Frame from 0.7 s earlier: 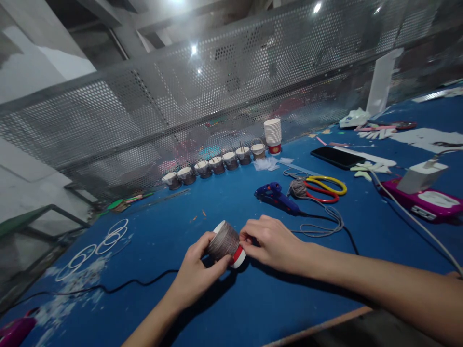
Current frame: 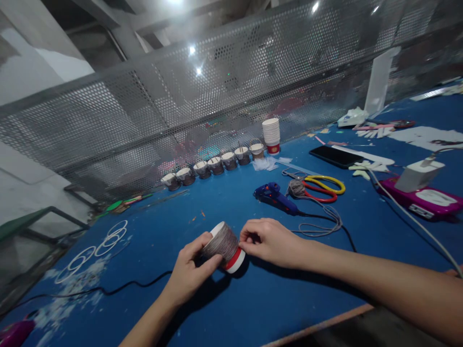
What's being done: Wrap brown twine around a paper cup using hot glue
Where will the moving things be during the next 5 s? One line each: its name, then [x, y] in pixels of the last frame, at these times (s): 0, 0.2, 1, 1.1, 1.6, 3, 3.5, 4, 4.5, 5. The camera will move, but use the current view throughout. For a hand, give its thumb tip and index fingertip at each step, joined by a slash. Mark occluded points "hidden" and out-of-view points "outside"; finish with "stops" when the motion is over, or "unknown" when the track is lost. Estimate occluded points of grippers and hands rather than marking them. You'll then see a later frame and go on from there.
twine-wrapped paper cup: [226, 247] [225, 247] [230, 232] [230, 228] [224, 236] [226, 241] [226, 243] [224, 239] [218, 230] [195, 219]
left hand: [219, 255]/[219, 254] [217, 254]/[216, 259] [218, 244]/[221, 235] [222, 244]/[220, 227] [224, 245]/[217, 231] [228, 251]/[222, 237] [231, 250]/[222, 240] [227, 248]/[215, 244] [218, 243]/[209, 236] [199, 229]/[187, 228]
right hand: [241, 245]/[244, 249] [241, 245]/[244, 251] [238, 252]/[232, 228] [238, 247]/[234, 225] [238, 243]/[237, 237] [244, 241]/[246, 248] [243, 242]/[246, 249] [243, 239]/[246, 246] [288, 169]/[282, 166] [272, 203]/[275, 202]

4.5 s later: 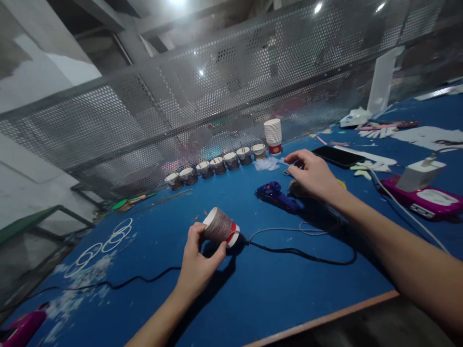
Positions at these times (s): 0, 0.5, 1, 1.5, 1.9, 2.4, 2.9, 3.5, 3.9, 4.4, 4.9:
twine-wrapped paper cup: [221, 227] [198, 217] [200, 220] [217, 230] [217, 232] [210, 227] [205, 224] [205, 226] [206, 227] [207, 230] [208, 232]
blue hot glue gun: [276, 196] [271, 193] [255, 202] [244, 216] [243, 224] [251, 225] [246, 238] [245, 240] [249, 235] [249, 231] [250, 224]
left hand: [220, 240]/[212, 233] [202, 226]/[190, 225] [206, 232]/[195, 228] [225, 237]/[217, 234] [226, 238]/[217, 238] [217, 237]/[206, 236] [212, 235]/[200, 235] [213, 236]/[202, 237] [213, 239]/[203, 236] [211, 242]/[201, 237] [210, 245]/[199, 239]
right hand: [289, 168]/[283, 165] [273, 202]/[276, 201] [254, 211]/[258, 216] [235, 233]/[243, 225] [236, 239]/[242, 235] [246, 233]/[256, 233] [241, 245]/[255, 247] [242, 245]/[254, 250] [243, 241]/[258, 245] [244, 239]/[261, 243] [244, 232]/[265, 239]

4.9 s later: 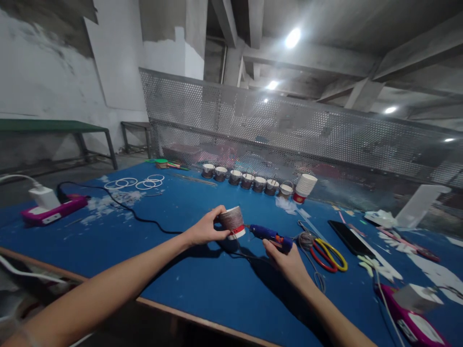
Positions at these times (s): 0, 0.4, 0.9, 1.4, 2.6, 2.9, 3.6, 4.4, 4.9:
twine-wrapped paper cup: [233, 223] [233, 222] [233, 221] [233, 221] [241, 227] [243, 231] [244, 235] stops
blue hot glue gun: [271, 237] [272, 236] [266, 242] [274, 231] [270, 227] stops
left hand: [230, 233]/[225, 223] [230, 233]/[225, 223] [230, 232]/[225, 224] [231, 232]/[225, 222] [241, 238]/[236, 230] [243, 242]/[238, 236] [240, 244]/[237, 239] [232, 249]/[241, 238] [244, 241]/[244, 237]
right hand: [262, 240]/[271, 256] [262, 238]/[274, 255] [258, 246]/[271, 261] [267, 231]/[271, 249] [251, 245]/[252, 243] [252, 243]/[253, 248] [254, 244]/[255, 249] [263, 237]/[261, 246] [262, 247]/[258, 246]

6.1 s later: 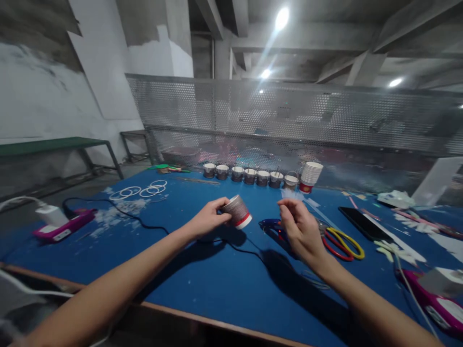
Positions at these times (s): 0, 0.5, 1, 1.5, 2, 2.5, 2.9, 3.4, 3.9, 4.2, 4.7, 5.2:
twine-wrapped paper cup: [238, 212] [234, 213] [228, 212] [238, 215] [250, 217] [244, 220] [245, 224] [245, 223] [245, 223] [246, 221] [245, 217] [240, 214]
left hand: [231, 218]/[233, 214] [232, 218]/[235, 217] [226, 214]/[229, 212] [228, 223]/[235, 217] [243, 221]/[248, 209] [240, 224]/[242, 213] [244, 231]/[246, 217] [245, 231]/[243, 218] [242, 232]/[241, 220] [242, 229]/[237, 220] [242, 225]/[239, 217] [239, 219]/[235, 211]
right hand: [280, 207]/[276, 205] [149, 191]/[144, 189] [170, 176]/[157, 173] [248, 227]/[251, 217] [248, 233]/[257, 229] [251, 228]/[252, 235] [255, 230]/[255, 238] [255, 230]/[256, 239] [258, 227]/[257, 236] [265, 223]/[257, 227] [254, 235]/[251, 220] [269, 224]/[262, 215]

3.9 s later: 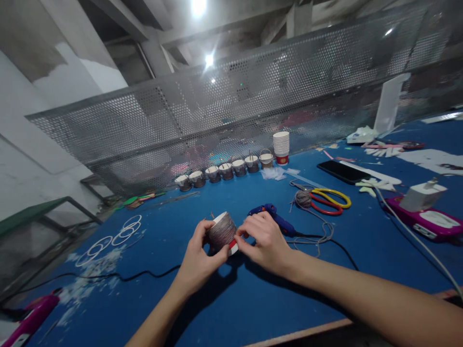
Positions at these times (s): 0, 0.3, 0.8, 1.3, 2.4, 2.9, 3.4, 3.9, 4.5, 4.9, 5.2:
twine-wrapped paper cup: [224, 233] [223, 231] [221, 227] [216, 225] [217, 222] [222, 223] [222, 224] stops
blue hot glue gun: [271, 216] [271, 216] [271, 216] [271, 216] [262, 227] [259, 244] [260, 247] [263, 241] [268, 235] [269, 233] [271, 229]
left hand: [224, 244]/[219, 232] [223, 242]/[214, 234] [221, 238]/[215, 230] [216, 233]/[210, 224] [219, 233]/[211, 223] [223, 236]/[215, 225] [224, 237]/[215, 226] [224, 238]/[216, 227] [224, 240]/[216, 230] [223, 242]/[215, 231] [222, 243]/[212, 232]
right hand: [238, 232]/[241, 241] [243, 225]/[237, 232] [238, 241]/[229, 227] [245, 225]/[235, 219] [260, 237]/[261, 237] [258, 255]/[258, 253] [260, 256]/[260, 254] [260, 249]/[265, 250] [261, 245]/[272, 249] [262, 241]/[275, 247] [263, 239]/[276, 245]

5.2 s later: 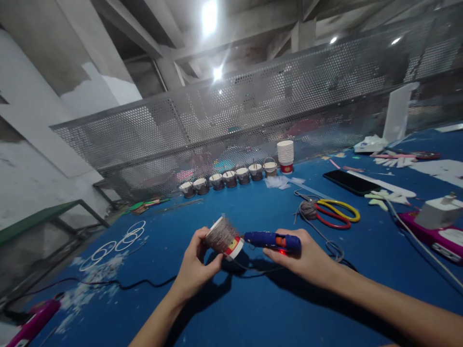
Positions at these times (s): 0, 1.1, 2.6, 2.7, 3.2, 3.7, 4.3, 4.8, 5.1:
twine-wrapped paper cup: [225, 237] [213, 231] [212, 240] [213, 241] [225, 244] [226, 247] [228, 251] stops
blue hot glue gun: [272, 242] [272, 218] [277, 222] stops
left hand: [222, 255]/[213, 242] [216, 237]/[208, 230] [214, 246]/[211, 239] [216, 246]/[212, 239] [228, 254]/[224, 244] [229, 257]/[226, 248] [233, 262]/[229, 252] stops
right hand: [264, 253]/[278, 260] [268, 221]/[275, 222] unknown

